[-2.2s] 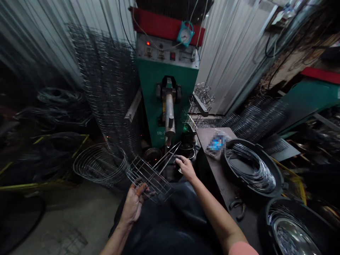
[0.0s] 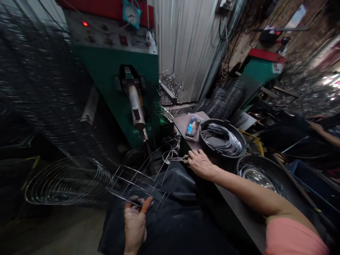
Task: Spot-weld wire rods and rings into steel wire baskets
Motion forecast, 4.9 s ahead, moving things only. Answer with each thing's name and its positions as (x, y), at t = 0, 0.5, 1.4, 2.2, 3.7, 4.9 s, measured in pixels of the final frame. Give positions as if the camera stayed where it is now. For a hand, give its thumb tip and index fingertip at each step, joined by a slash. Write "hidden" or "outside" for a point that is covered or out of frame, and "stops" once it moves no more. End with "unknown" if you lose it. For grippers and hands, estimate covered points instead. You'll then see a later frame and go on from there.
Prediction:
steel wire basket: (140, 184) (145, 186) (141, 186) (130, 168) (150, 186) hidden
pliers: (184, 160) (185, 164) (194, 163) (227, 183) stops
left hand: (150, 200)/(137, 199) (156, 200)/(145, 200) (134, 190)/(129, 187) (123, 173)/(118, 171) (143, 212)/(129, 190) unknown
right hand: (189, 163)/(190, 163) (190, 173)/(191, 167) (197, 172)/(198, 169) (202, 170)/(205, 167) (170, 193)/(167, 193) unknown

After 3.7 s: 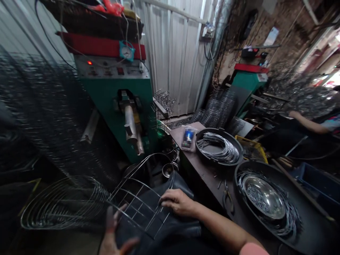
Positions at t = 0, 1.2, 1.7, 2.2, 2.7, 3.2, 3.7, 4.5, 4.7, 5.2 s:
steel wire basket: (141, 198) hidden (142, 197) (130, 194) (132, 196) (131, 193) (131, 189) (126, 188) (127, 187) (125, 184)
short wire rod: hidden hidden hidden hidden (159, 170) (152, 165) (150, 160) (143, 157) (143, 156) (141, 154)

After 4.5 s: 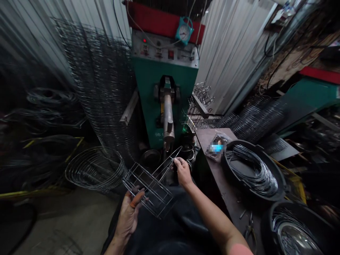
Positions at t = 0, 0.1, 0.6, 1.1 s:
steel wire basket: (150, 187) (151, 186) (149, 182) (147, 179)
left hand: (141, 193)/(138, 189) (141, 191)/(137, 188) (140, 186)/(136, 184) (141, 183)/(135, 183)
right hand: (174, 159)/(173, 163) (173, 157)/(173, 161) (171, 151)/(170, 155) (166, 183)/(163, 185)

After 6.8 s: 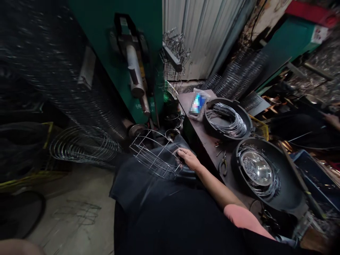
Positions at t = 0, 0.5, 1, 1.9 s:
steel wire basket: (155, 152) (154, 160) (159, 170) (141, 143)
right hand: (177, 151)/(174, 155) (175, 161)/(173, 165) (182, 176)/(176, 175) (158, 149)/(155, 150)

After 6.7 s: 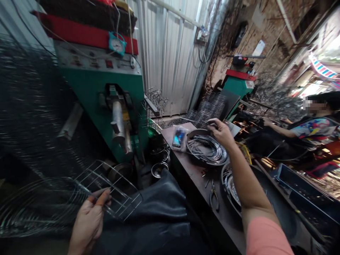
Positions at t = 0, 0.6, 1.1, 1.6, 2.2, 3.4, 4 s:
steel wire basket: (110, 189) (110, 171) (117, 170) (118, 173) (119, 171) (119, 170) (121, 167)
U-shaped wire rod: (208, 124) (144, 151) (143, 146) (143, 151) (140, 151) (139, 148) (144, 150)
left hand: (111, 191)/(106, 191) (110, 167)/(108, 168) (114, 164)/(113, 166) (115, 166)/(114, 168) (115, 162)/(115, 165) (116, 158)/(113, 160) (117, 158)/(115, 160)
right hand: (207, 127)/(206, 125) (153, 151)/(151, 152) (152, 147)/(150, 148) (152, 151)/(152, 152) (147, 149)/(147, 151) (149, 145)/(148, 146) (148, 154)/(149, 155)

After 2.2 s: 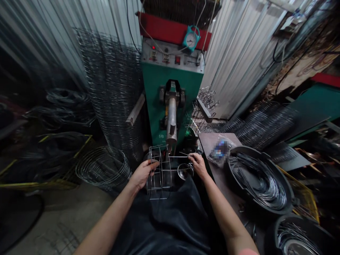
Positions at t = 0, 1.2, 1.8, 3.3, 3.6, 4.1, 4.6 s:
steel wire basket: (160, 172) (160, 169) (162, 167) (160, 165) stops
U-shaped wire rod: (181, 156) (180, 152) (185, 156) (175, 151) (175, 150) (176, 149) (184, 148)
left hand: (160, 163)/(158, 163) (161, 157)/(158, 158) (162, 159)/(159, 158) (160, 154)/(158, 154) (161, 152)/(158, 152) stops
right hand: (189, 156)/(187, 158) (191, 153)/(189, 153) (188, 163)/(188, 163) (179, 154)/(180, 155) (179, 152)/(179, 154) (179, 151)/(180, 152) (194, 151)/(197, 156)

